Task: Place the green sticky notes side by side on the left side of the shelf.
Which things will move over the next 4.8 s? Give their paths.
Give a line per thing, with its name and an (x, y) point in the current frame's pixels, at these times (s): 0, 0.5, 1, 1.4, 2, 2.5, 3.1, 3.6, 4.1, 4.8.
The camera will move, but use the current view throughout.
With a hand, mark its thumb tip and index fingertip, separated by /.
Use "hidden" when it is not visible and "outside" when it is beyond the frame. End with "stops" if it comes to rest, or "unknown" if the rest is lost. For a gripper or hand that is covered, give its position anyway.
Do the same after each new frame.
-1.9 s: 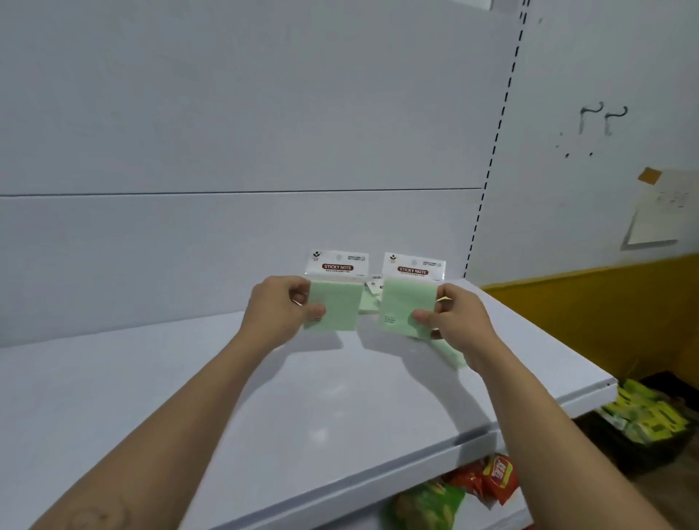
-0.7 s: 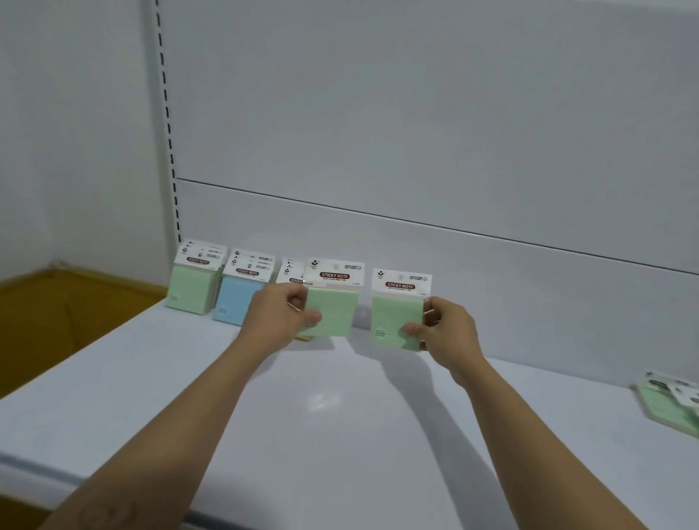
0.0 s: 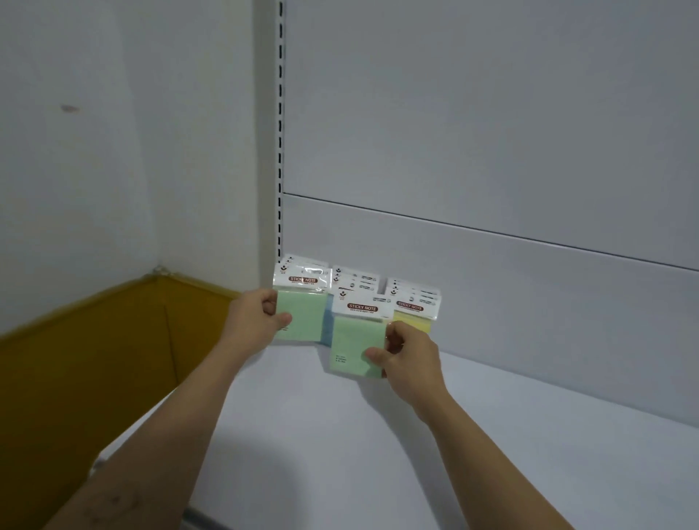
green sticky note pack: (300, 306) (290, 299) (290, 301) (286, 292) (286, 292) hidden hidden hidden hidden hidden
green sticky note pack: (359, 334) (345, 340) (341, 340) (341, 336) (320, 316) (290, 305) (290, 307) (283, 301) stops
left hand: (286, 322)/(287, 304) (275, 306)/(274, 297) (275, 305)/(265, 299) (315, 333)/(310, 320) (301, 327)/(301, 313) (270, 309)/(268, 301) (271, 307)/(261, 296) (374, 324)/(366, 294) (664, 419)/(647, 355) outside
right hand: (368, 355)/(382, 350) (348, 357)/(354, 351) (344, 355)/(350, 348) (342, 355)/(348, 346) (322, 368)/(338, 343) (282, 416)/(307, 360) (279, 415)/(304, 361) (403, 366)/(429, 316) outside outside

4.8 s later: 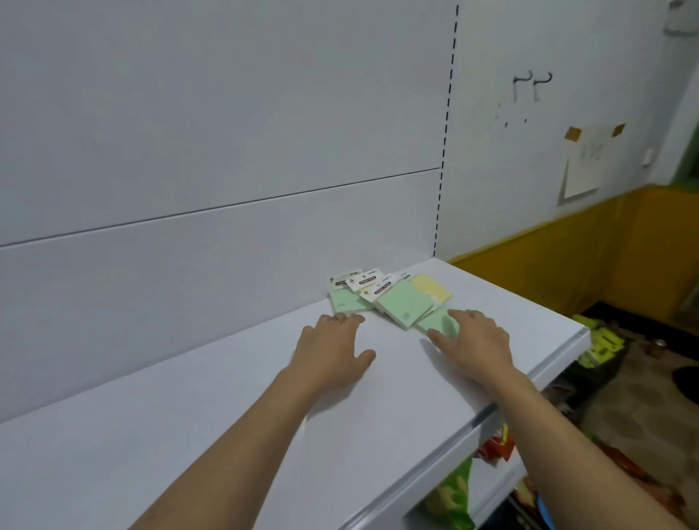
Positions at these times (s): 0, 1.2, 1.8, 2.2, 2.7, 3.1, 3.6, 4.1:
green sticky note pack: (398, 298) (408, 303) (373, 308) (345, 302) (196, 311) outside outside outside
green sticky note pack: (438, 321) (445, 322) (445, 337) (435, 313) (301, 287) (136, 322) outside outside
left hand: (373, 348)/(361, 311) (416, 317)/(401, 310) (365, 321)/(362, 310) (327, 313)/(329, 305) (172, 335)/(170, 322) outside outside outside
right hand: (429, 327)/(450, 311) (440, 324)/(455, 310) (437, 348)/(469, 323) (441, 314)/(455, 307) (314, 299)/(318, 292) (155, 334)/(157, 325) outside outside

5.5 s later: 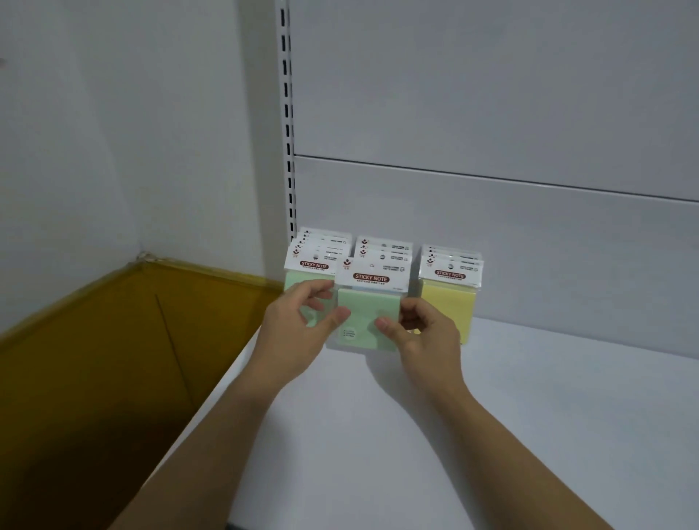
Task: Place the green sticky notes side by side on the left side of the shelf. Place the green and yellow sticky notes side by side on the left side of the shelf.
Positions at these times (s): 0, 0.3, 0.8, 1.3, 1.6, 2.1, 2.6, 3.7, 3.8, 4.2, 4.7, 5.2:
green sticky note pack: (369, 306) (365, 307) (339, 301) (310, 295) (312, 296) (309, 296) (301, 293) stops
left hand: (343, 309)/(334, 285) (343, 321)/(340, 307) (312, 303)/(312, 289) (288, 298)/(286, 291) (287, 296)/(282, 291) (285, 292)/(278, 284) (395, 318)/(387, 291) outside outside outside outside outside
right hand: (375, 321)/(385, 312) (369, 325)/(381, 317) (355, 350)/(356, 318) (334, 382)/(353, 329) (334, 385)/(353, 330) (334, 383)/(355, 331) (426, 348)/(448, 286) outside outside outside outside outside

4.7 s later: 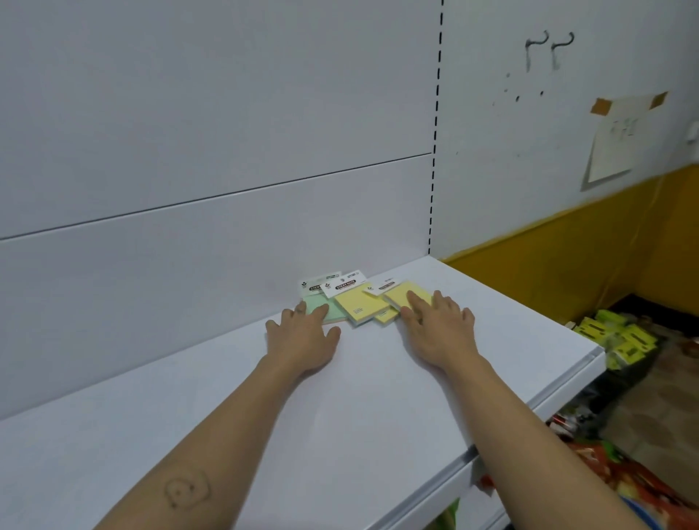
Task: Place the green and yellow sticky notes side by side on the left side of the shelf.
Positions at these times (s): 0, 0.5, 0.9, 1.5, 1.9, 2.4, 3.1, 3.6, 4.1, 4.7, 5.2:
green sticky note pack: (320, 301) (323, 327) (315, 341) (302, 339) (304, 342) (308, 330) (258, 306) (8, 331) outside outside outside
yellow sticky note pack: (403, 293) (401, 302) (406, 308) (404, 306) (411, 290) (390, 311) (356, 296) (120, 281) outside outside outside
left hand: (335, 327)/(324, 303) (319, 327)/(307, 342) (317, 347)/(284, 328) (308, 353)/(282, 340) (290, 355)/(280, 348) (298, 345)/(283, 340) (245, 332)/(227, 324) outside outside outside outside
right hand: (407, 307)/(411, 291) (413, 312)/(422, 299) (406, 325)/(431, 287) (409, 312)/(426, 302) (427, 308)/(433, 298) (400, 330)/(405, 319) (375, 308)/(377, 296) (167, 301)/(159, 282) outside outside outside

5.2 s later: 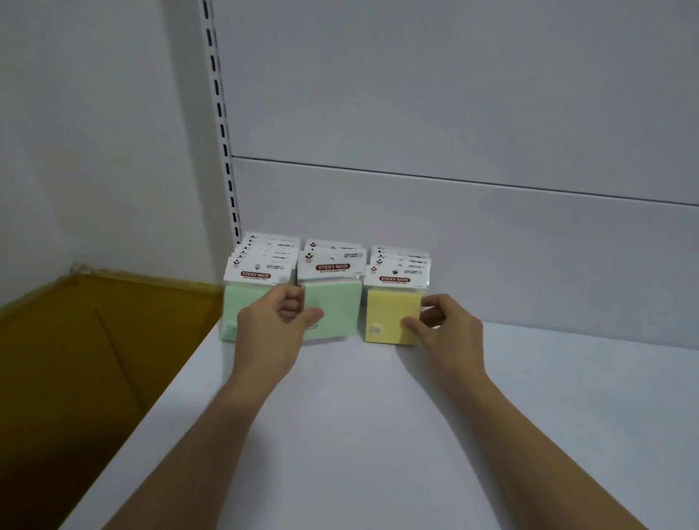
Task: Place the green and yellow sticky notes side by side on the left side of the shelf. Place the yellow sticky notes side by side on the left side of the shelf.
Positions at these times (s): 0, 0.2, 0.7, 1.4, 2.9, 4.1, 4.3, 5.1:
green sticky note pack: (331, 295) (330, 298) (329, 305) (255, 308) (251, 310) hidden hidden hidden
left hand: (320, 313)/(307, 298) (320, 316)/(307, 301) (318, 324)/(306, 309) (240, 321)/(233, 307) (276, 304)/(254, 259) outside outside outside
right hand: (408, 319)/(416, 309) (406, 320)/(423, 306) (404, 317)/(438, 291) (295, 360)/(325, 299) (329, 345)/(346, 285) outside outside outside

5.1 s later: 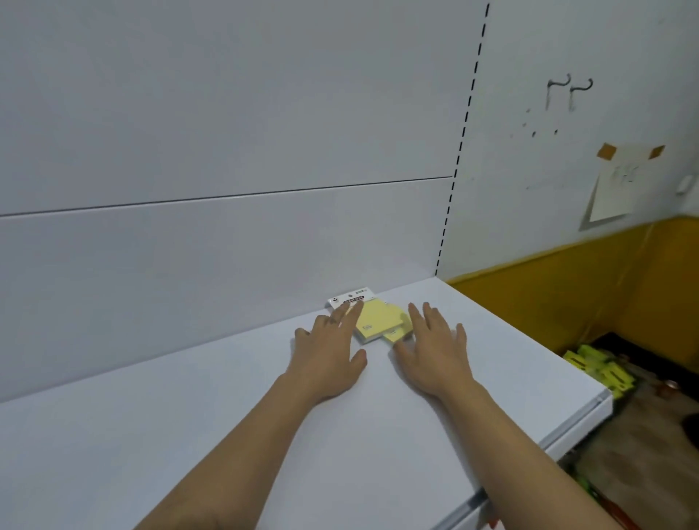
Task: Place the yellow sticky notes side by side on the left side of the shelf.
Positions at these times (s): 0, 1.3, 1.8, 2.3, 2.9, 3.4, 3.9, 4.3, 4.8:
yellow sticky note pack: (369, 314) (324, 349) (326, 353) (307, 342) (315, 341) (299, 313) (143, 263) outside hidden
yellow sticky note pack: (398, 327) (401, 332) (390, 343) (398, 335) (399, 335) (383, 312) (278, 233) (67, 252) outside
left hand: (363, 348)/(358, 299) (330, 363)/(321, 339) (338, 364)/(301, 327) (322, 372)/(291, 342) (310, 365)/(300, 351) (286, 338)/(282, 322) (125, 299)/(112, 279) outside unknown
right hand: (399, 336)/(415, 301) (389, 339)/(410, 319) (385, 351)/(407, 315) (401, 348)/(408, 329) (405, 353)/(412, 340) (393, 329)/(398, 316) (290, 256)/(292, 238) (88, 278)/(88, 254) outside

